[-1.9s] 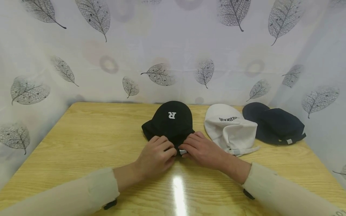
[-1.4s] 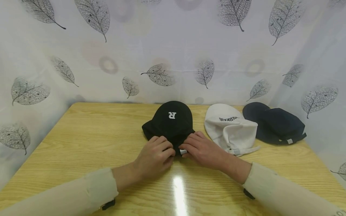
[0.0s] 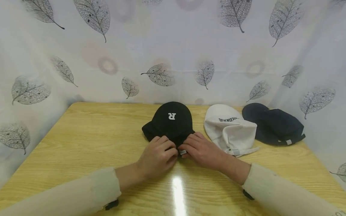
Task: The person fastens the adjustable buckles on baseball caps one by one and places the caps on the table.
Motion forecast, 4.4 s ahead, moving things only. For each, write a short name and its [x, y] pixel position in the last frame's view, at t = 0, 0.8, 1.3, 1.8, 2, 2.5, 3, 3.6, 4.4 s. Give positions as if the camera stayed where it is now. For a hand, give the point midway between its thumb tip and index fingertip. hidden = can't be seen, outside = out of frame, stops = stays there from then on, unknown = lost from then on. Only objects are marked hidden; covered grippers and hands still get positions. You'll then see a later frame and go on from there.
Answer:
left hand: [177, 155] [168, 156] [167, 155] [170, 155] [174, 156] stops

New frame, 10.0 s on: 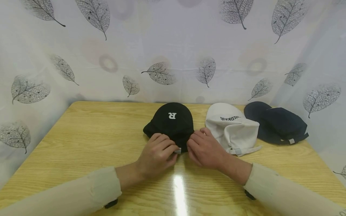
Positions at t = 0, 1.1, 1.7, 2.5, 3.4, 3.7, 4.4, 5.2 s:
right hand: [189, 147] [187, 150] [188, 150] [194, 148] [188, 152] [190, 147] [184, 149] [182, 147]

